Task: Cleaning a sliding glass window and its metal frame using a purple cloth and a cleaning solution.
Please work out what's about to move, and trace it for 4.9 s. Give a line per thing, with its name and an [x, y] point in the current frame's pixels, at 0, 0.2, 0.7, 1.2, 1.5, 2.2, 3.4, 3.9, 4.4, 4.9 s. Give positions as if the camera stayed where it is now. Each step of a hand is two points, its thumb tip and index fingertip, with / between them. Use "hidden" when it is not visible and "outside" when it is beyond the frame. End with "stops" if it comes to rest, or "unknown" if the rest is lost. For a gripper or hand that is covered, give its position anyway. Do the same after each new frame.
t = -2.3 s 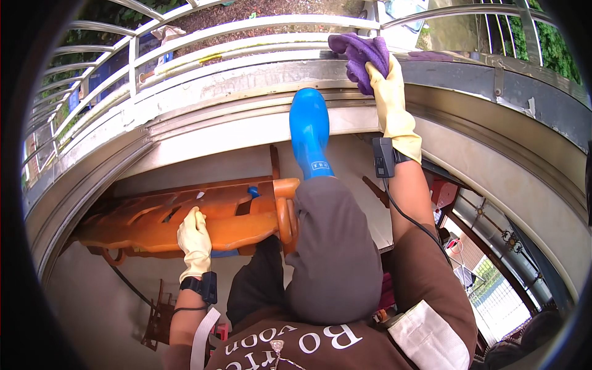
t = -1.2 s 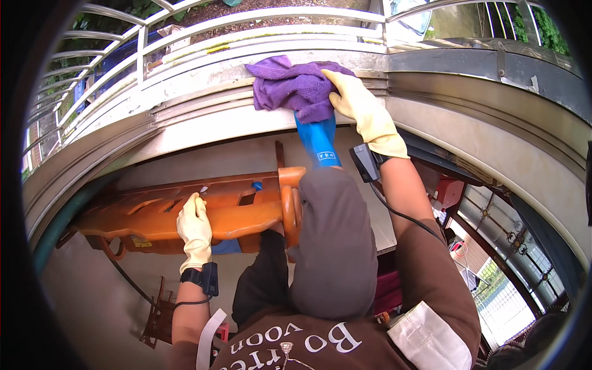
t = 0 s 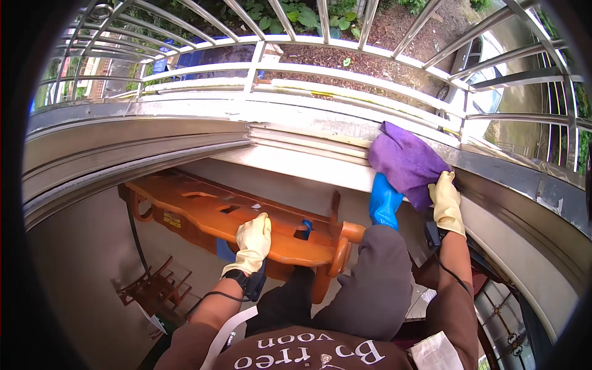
purple cloth: [407, 163] [398, 160] [394, 157] [413, 164] [413, 161] [407, 160] [403, 157] [406, 155] [309, 135] [346, 149]
right hand: [429, 181]/[442, 171] [417, 174]/[421, 171] [416, 175]/[427, 175] [449, 178]/[454, 178] [424, 189]/[429, 184] [425, 188]/[430, 178] [402, 182]/[396, 170] [405, 171]/[404, 173] [329, 161]/[329, 163] [372, 154]/[383, 151]

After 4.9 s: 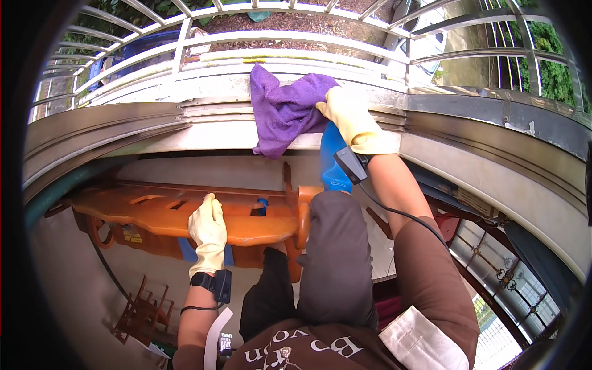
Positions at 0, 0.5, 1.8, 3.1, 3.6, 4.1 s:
purple cloth: [289, 108] [335, 63] hidden hidden [580, 145] hidden
left hand: [216, 203]/[212, 195] [215, 200]/[212, 193] [223, 195]/[228, 195] [193, 233]/[197, 227] [202, 233]/[207, 229] [212, 226]/[217, 223]
right hand: [318, 108]/[329, 104] [348, 67]/[354, 51] unknown

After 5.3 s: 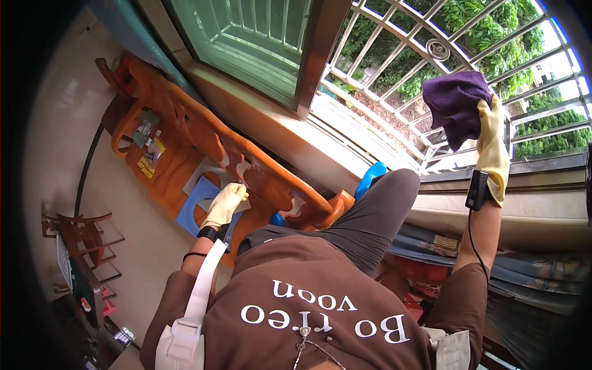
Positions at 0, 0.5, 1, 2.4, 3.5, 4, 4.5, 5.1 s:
purple cloth: [455, 105] outside outside [423, 6] hidden [380, 31] [329, 66] [317, 94]
sliding mesh window screen: [250, 32] outside outside [391, 7] [459, 61] [401, 107] stops
left hand: [243, 188]/[244, 193] [219, 191]/[223, 191] [223, 207]/[229, 210] [218, 215]/[223, 217] [216, 131]/[222, 132] [207, 213]/[211, 216] [249, 172]/[247, 171] [276, 178]/[273, 156]
right hand: [477, 99]/[477, 90] outside outside [434, 49]/[424, 30] unknown

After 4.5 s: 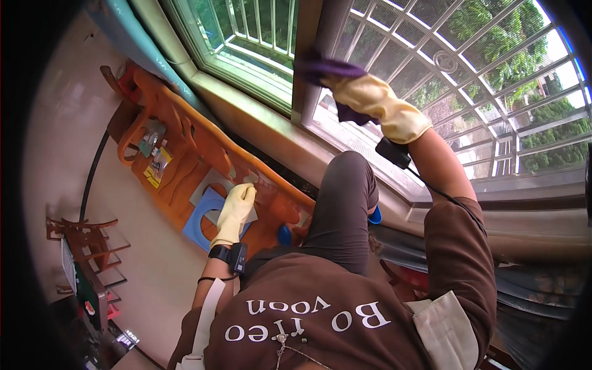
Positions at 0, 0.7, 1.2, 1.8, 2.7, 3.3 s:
purple cloth: [335, 79] [323, 107] [362, 142] [424, 219] [463, 179] [476, 57]
left hand: [255, 188]/[253, 186] [282, 192]/[279, 169] [276, 197]/[275, 176] [274, 196]/[275, 174] [274, 193]/[271, 176] [271, 194]/[268, 186]
right hand: [354, 78]/[343, 70] [352, 111]/[343, 109] [368, 172]/[355, 157] [435, 215]/[434, 212] [480, 185]/[487, 178] [460, 68]/[462, 62]

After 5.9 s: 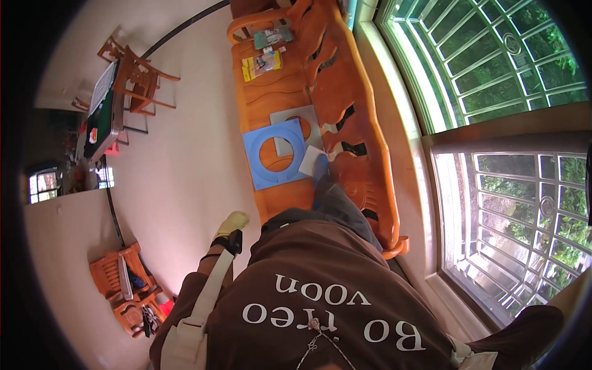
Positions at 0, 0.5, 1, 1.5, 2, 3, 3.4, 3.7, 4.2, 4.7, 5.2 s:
left hand: [248, 214]/[249, 220] [299, 89]/[299, 91] outside unknown

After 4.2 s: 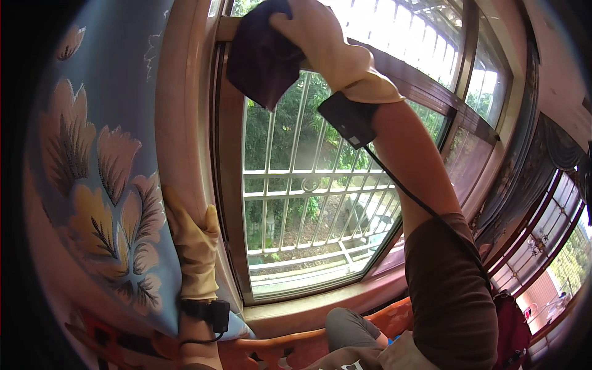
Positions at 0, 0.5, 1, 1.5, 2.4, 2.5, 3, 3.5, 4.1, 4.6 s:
purple cloth: [266, 54] [436, 105] [403, 163] [363, 153] [277, 172] [306, 102] [282, 145] [420, 116] [423, 116] [326, 179]
left hand: [212, 204]/[170, 184] [207, 203]/[169, 184] [214, 201]/[170, 183] [218, 202]/[170, 184] [217, 202]/[176, 184] [216, 201]/[174, 182] [215, 203]/[176, 182] [215, 201]/[174, 183] [210, 206]/[171, 191] [224, 198]/[184, 185]
right hand: [286, 11]/outside [461, 97]/[462, 94] [421, 156]/[421, 143] [339, 162]/[363, 136] [286, 165]/[271, 156] [296, 125]/[293, 98] [282, 158]/[256, 143] [414, 122]/[428, 104] [406, 127]/[429, 111] [319, 189]/[321, 174]

